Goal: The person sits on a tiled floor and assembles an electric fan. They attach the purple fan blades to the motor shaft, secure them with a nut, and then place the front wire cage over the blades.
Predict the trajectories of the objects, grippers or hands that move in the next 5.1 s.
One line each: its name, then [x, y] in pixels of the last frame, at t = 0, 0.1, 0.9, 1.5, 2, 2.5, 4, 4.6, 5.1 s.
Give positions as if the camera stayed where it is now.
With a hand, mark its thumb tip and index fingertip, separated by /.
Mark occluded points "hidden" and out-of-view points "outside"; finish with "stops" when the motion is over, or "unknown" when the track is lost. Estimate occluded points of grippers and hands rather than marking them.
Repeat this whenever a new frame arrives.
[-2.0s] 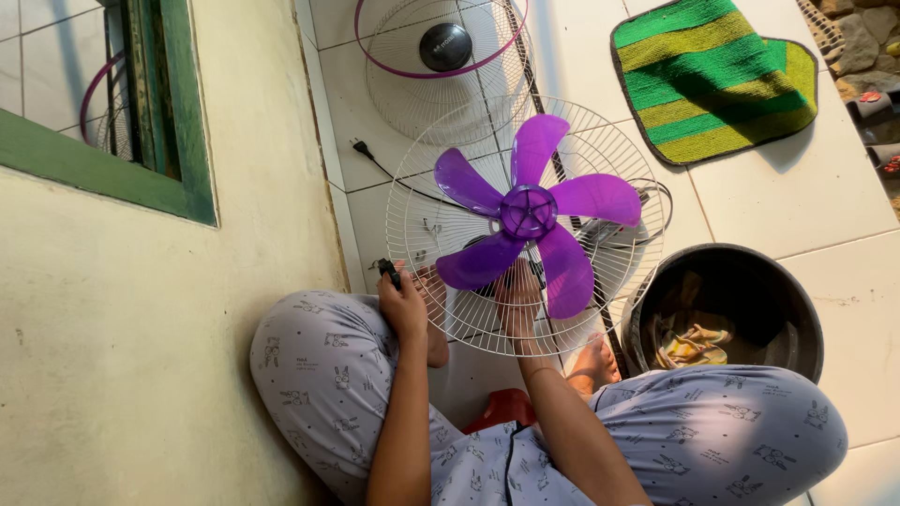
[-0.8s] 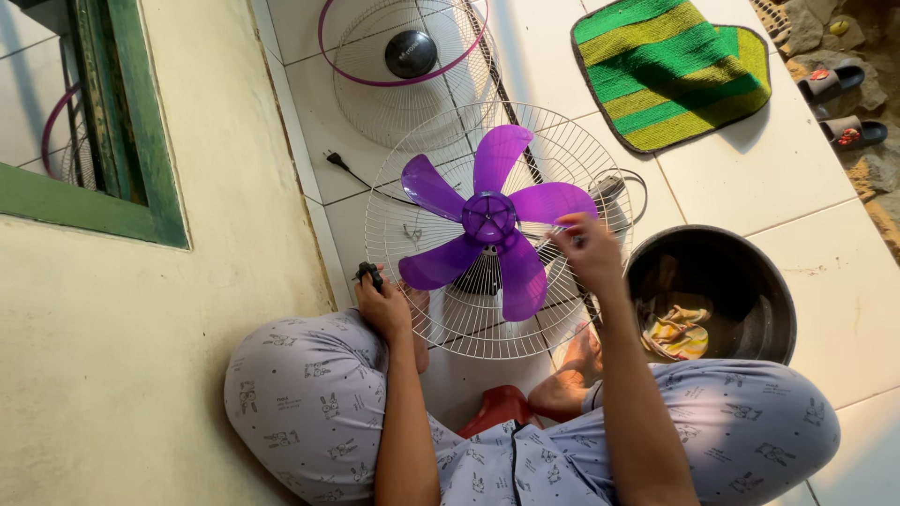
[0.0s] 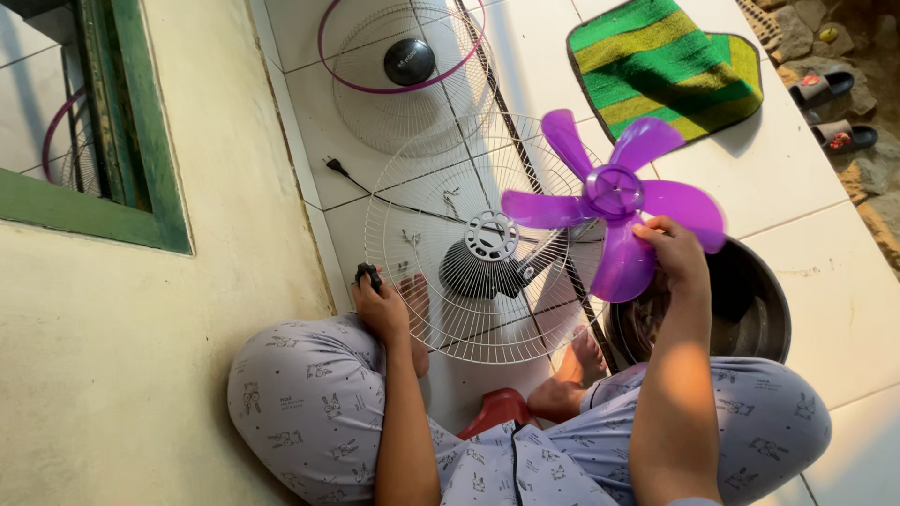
purple fan blades: [613, 193] [596, 202] [576, 246] [574, 253] [568, 252] [565, 257] [557, 235] [545, 237] [564, 229]
black plastic nut: [367, 275] [368, 273] [351, 285] [458, 268] [458, 268] [461, 279] [448, 268] [443, 275] [427, 274]
white wire rear fan guard: [491, 236] [491, 236] [491, 236] [483, 252] [477, 264] [474, 275] [464, 253] [466, 262] [477, 239]
left hand: [379, 282]/[378, 269] [379, 279]/[377, 266] [372, 273]/[361, 279] [475, 283]/[462, 272] [474, 286]/[463, 278] [473, 298]/[465, 293] [463, 281]/[451, 276] [459, 289]/[448, 280] [444, 283]/[427, 276]
right hand: [635, 230]/[640, 233] [622, 238]/[625, 242] [612, 272]/[618, 273] [609, 282]/[615, 284] [604, 279]/[609, 280] [607, 280]/[615, 283] [596, 259]/[605, 261] [585, 260]/[591, 260] [589, 252]/[597, 254]

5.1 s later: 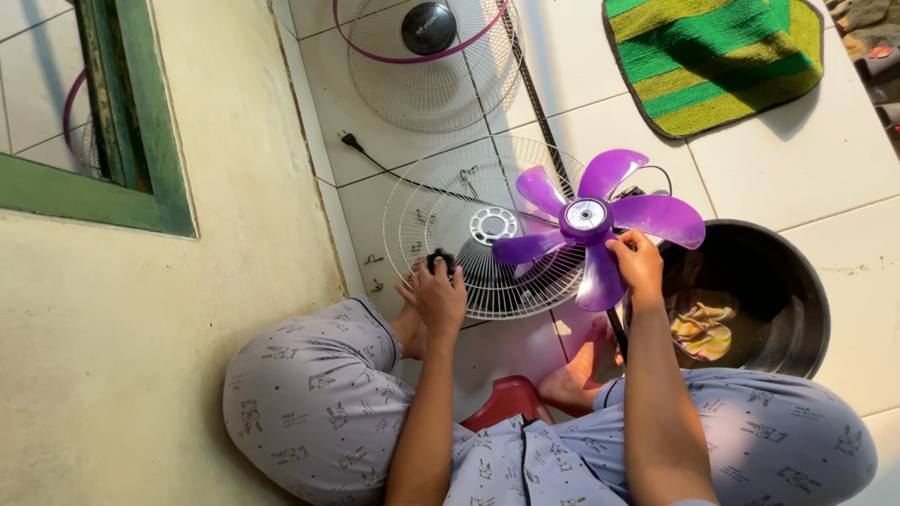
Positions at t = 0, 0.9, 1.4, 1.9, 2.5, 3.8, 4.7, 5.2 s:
purple fan blades: [585, 219] [522, 216] [540, 216] [561, 213] [583, 200] [552, 225] [570, 226] [564, 232]
black plastic nut: [440, 261] [436, 254] [424, 257] [448, 301] hidden hidden [373, 278] [468, 226]
white wire rear fan guard: [492, 226] [473, 204] [475, 208] [489, 209] [490, 193] [470, 225] [469, 218] [473, 229]
black fan motor with stand: [495, 281] [495, 281] [495, 281] [481, 273] [468, 272] [474, 244] [478, 253] [478, 253]
left hand: [458, 272]/[440, 264] [455, 262]/[437, 254] [444, 258]/[436, 254] [461, 300]/[450, 301] [461, 284]/[452, 287] [448, 274]/[459, 274] [376, 262]/[383, 253] [468, 238]/[467, 222]
right hand: [610, 244]/[618, 246] [542, 246]/[549, 247] [559, 249]/[563, 247] [578, 247]/[583, 242] [613, 244]/[615, 238] [591, 263]/[590, 257] [602, 265]/[605, 260] [595, 276]/[598, 268]

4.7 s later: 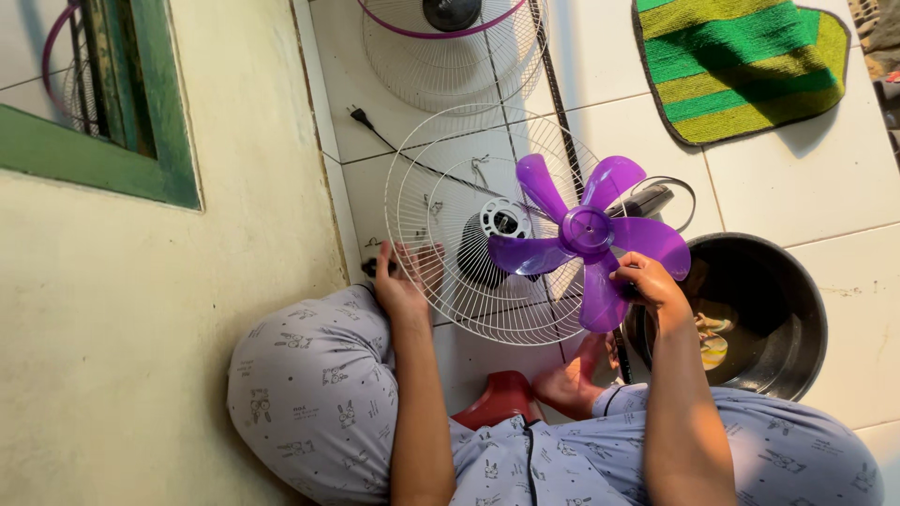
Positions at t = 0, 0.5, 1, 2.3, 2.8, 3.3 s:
purple fan blades: [586, 231] [581, 237] [574, 247] [593, 246] stops
black plastic nut: [377, 266] [483, 220] [494, 230] [486, 258] stops
white wire rear fan guard: [503, 222] [536, 251] stops
left hand: [382, 249]/[389, 240] [481, 233]/[482, 216] [490, 239]/[498, 225] [498, 263]/[490, 260] [496, 272]/[491, 257] [486, 270]/[481, 244]
right hand: [613, 274]/[616, 269] [606, 285]/[611, 277] [602, 287]/[607, 281] [549, 262]/[554, 254] [490, 257]/[495, 242] [501, 245]/[498, 233]

